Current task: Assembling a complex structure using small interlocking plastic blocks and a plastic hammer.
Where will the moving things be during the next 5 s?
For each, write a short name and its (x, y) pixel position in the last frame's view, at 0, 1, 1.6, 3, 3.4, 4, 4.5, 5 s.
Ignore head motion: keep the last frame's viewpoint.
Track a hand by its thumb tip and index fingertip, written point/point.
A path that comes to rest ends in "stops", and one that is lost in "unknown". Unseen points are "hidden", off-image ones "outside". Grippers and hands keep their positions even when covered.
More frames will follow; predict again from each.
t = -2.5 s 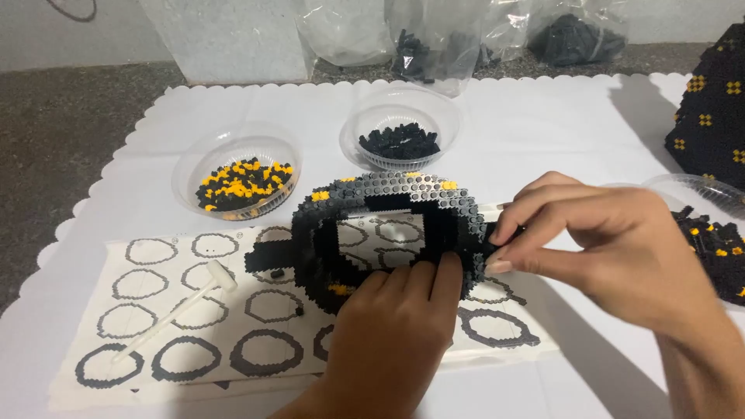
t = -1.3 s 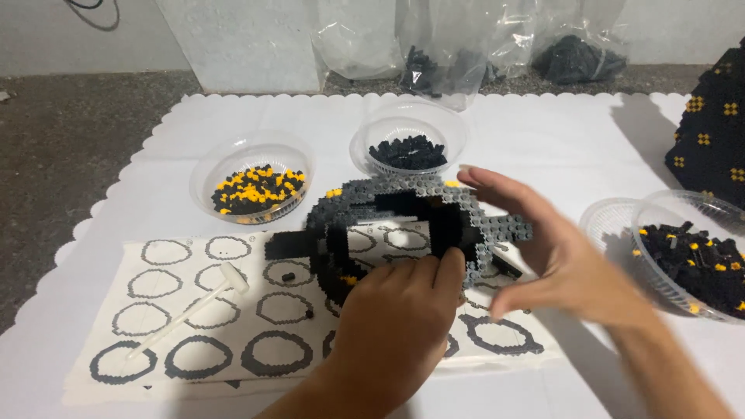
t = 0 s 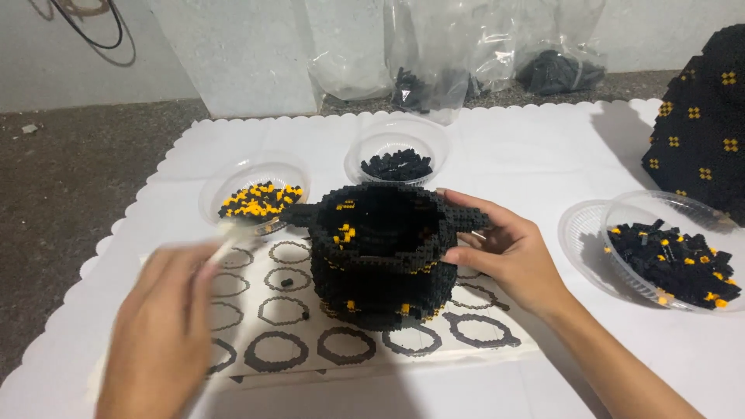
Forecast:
black and yellow hollow block structure with side tabs: (382, 256) (400, 260) (404, 261) (478, 176) (472, 175) (416, 229) (417, 262) (418, 260)
small white plastic hammer: (215, 256) (440, 214) (421, 198) (344, 224) (357, 225) (264, 177) (429, 209) (446, 195)
left hand: (205, 274)/(220, 251) (427, 215)/(449, 203) (401, 209)/(425, 181) (327, 193)/(359, 207) (381, 201)/(386, 212) (286, 169)/(315, 185) (441, 216)/(452, 213) (454, 200)/(465, 195)
right hand: (447, 256)/(447, 197) (479, 232)/(468, 198) (483, 233)/(467, 200) (569, 159)/(486, 172) (563, 166)/(483, 186) (457, 247)/(475, 185) (471, 254)/(461, 190) (495, 217)/(486, 190)

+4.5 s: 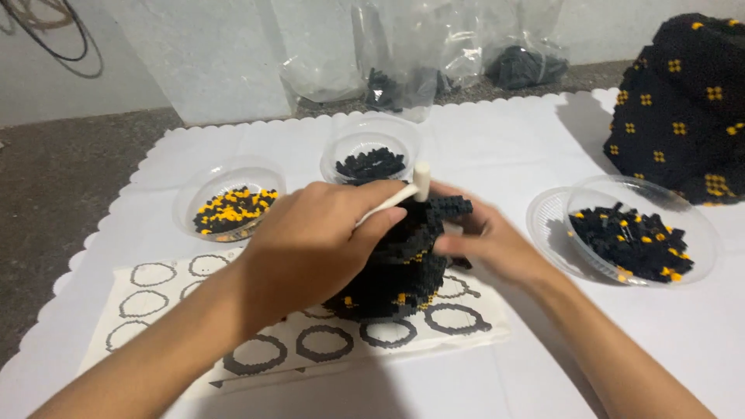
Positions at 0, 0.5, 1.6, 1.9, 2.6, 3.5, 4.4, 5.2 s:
black and yellow hollow block structure with side tabs: (387, 256) (386, 253) (386, 254) (385, 255) (386, 254) (368, 245) (363, 251) (369, 282)
small white plastic hammer: (387, 204) (402, 188) (413, 193) (416, 199) (409, 189) (229, 282) (216, 283) (216, 283)
left hand: (394, 209)/(409, 205) (404, 192)/(420, 188) (408, 199)/(442, 186) (409, 207)/(429, 215) (393, 193)/(417, 189) (240, 275)/(250, 256) (188, 246)/(197, 249) (394, 235)/(413, 252)
right hand: (435, 244)/(425, 184) (456, 207)/(447, 182) (448, 222)/(446, 172) (449, 221)/(444, 174) (453, 215)/(444, 174) (441, 212)/(440, 189) (397, 282)/(411, 187) (422, 300)/(418, 219)

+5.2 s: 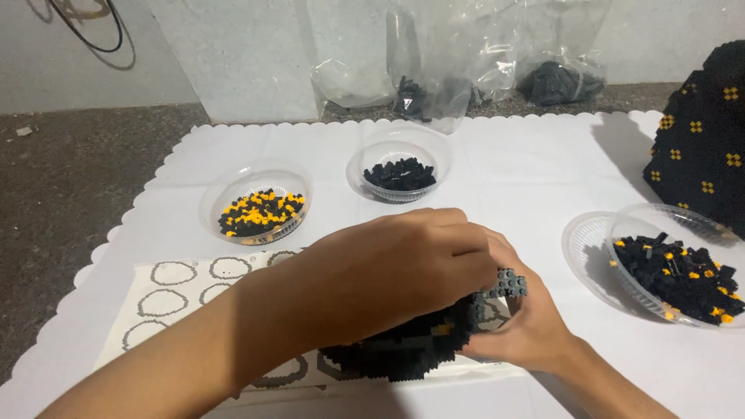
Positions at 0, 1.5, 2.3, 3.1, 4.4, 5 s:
left hand: (436, 264)/(457, 285) (446, 267)/(415, 302) (469, 297)/(478, 307) (464, 281)/(473, 287) (455, 273)/(467, 287) (462, 264)/(484, 269)
right hand: (456, 333)/(456, 244) (446, 332)/(466, 293) (447, 338)/(445, 274) (437, 336)/(431, 263) (445, 330)/(450, 256) (445, 327)/(449, 257)

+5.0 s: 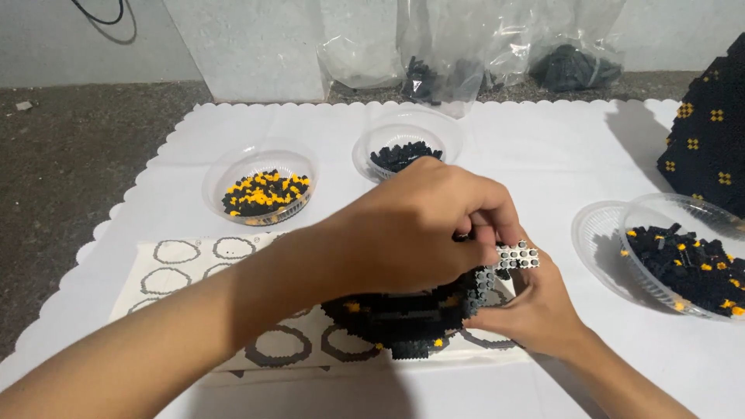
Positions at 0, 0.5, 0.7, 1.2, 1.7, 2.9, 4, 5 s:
black and yellow hollow block structure with side tabs: (402, 291) (427, 266) (422, 258) (390, 249) (411, 260) (434, 255) (461, 253) (464, 250)
small white plastic hammer: (249, 279) (249, 279) (249, 279) (227, 257) (435, 212) (484, 169) (485, 191) (487, 177)
left hand: (482, 246)/(506, 251) (461, 219)/(487, 214) (279, 218)/(281, 203) (217, 270)/(221, 249) (413, 218)/(428, 210) (457, 168)/(469, 178) (453, 181)/(463, 191) (451, 179)/(469, 174)
right hand: (457, 312)/(464, 241) (448, 302)/(465, 192) (448, 277)/(461, 190) (439, 264)/(453, 185) (481, 248)/(480, 207) (511, 216)/(493, 181) (535, 208)/(500, 185) (537, 205)/(498, 187)

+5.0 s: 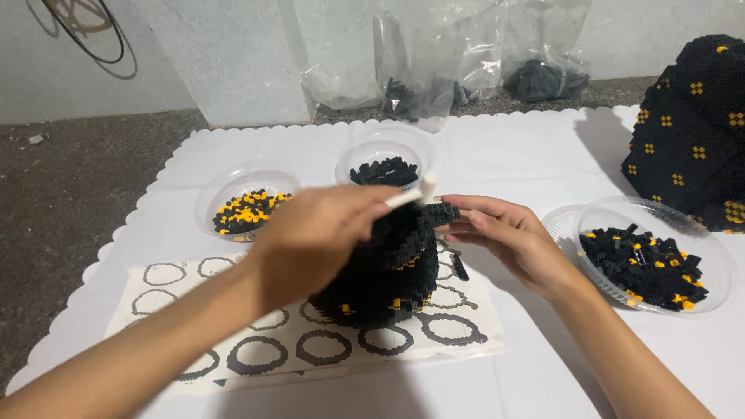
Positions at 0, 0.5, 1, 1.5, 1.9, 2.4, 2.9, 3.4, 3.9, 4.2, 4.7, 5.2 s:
black and yellow hollow block structure with side tabs: (375, 262) (344, 257) (332, 243) (332, 243) (332, 243) (332, 243) (332, 243) (350, 249) (346, 254) (344, 254) (345, 250) (349, 237)
small white plastic hammer: (400, 200) (218, 276) (212, 286) (207, 296) stops
short black block strip: (459, 267) (459, 267) (459, 267) (508, 180) (427, 253) (427, 267) (432, 286) (470, 233) (464, 250) stops
left hand: (378, 201)/(404, 194) (208, 291)/(211, 272) (231, 170)/(251, 169) (357, 224)/(363, 206) (400, 261)/(399, 224) (408, 272)/(418, 247) (410, 288)/(422, 274) (370, 228)/(372, 220) (336, 205)/(340, 202) (327, 202)/(329, 200) (349, 219)/(342, 215) (348, 219)/(343, 211)
right hand: (473, 217)/(445, 201) (442, 250)/(429, 202) (445, 286)/(446, 244) (502, 208)/(506, 188) (431, 287)/(434, 261) (427, 292)/(427, 298) (429, 308)/(435, 319) (480, 247)/(469, 239) (475, 248)/(473, 235) (481, 249)/(475, 228) (476, 219)/(469, 210) (460, 209)/(445, 201)

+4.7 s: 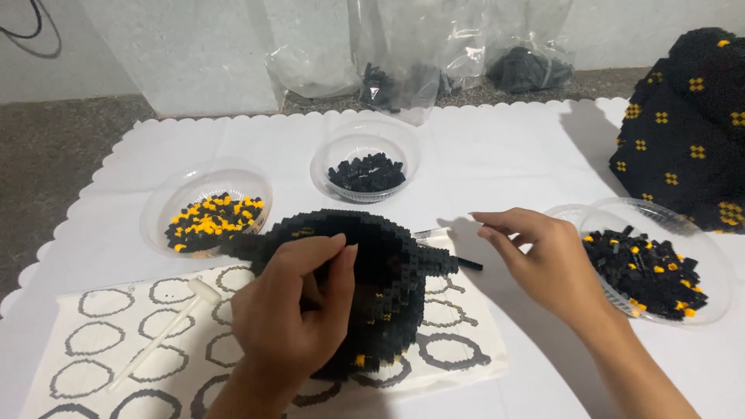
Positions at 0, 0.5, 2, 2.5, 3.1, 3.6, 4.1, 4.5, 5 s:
black and yellow hollow block structure with side tabs: (343, 293) (347, 277) (353, 295) (338, 302) (341, 318) (338, 329) (339, 338) (331, 330) (328, 329)
left hand: (345, 249)/(337, 247) (343, 250)/(338, 241) (369, 232)/(372, 216) (393, 226)/(397, 222) (395, 244)/(402, 253) (396, 254)/(417, 255) (399, 255)/(427, 256) (397, 247)/(406, 267) (396, 247)/(394, 277)
right hand: (482, 232)/(473, 220) (466, 222)/(447, 212) (462, 243)/(454, 214) (409, 268)/(408, 225) (421, 270)/(413, 236) (420, 290)/(416, 247) (424, 288)/(417, 253) (427, 293)/(423, 254) (427, 289)/(423, 254)

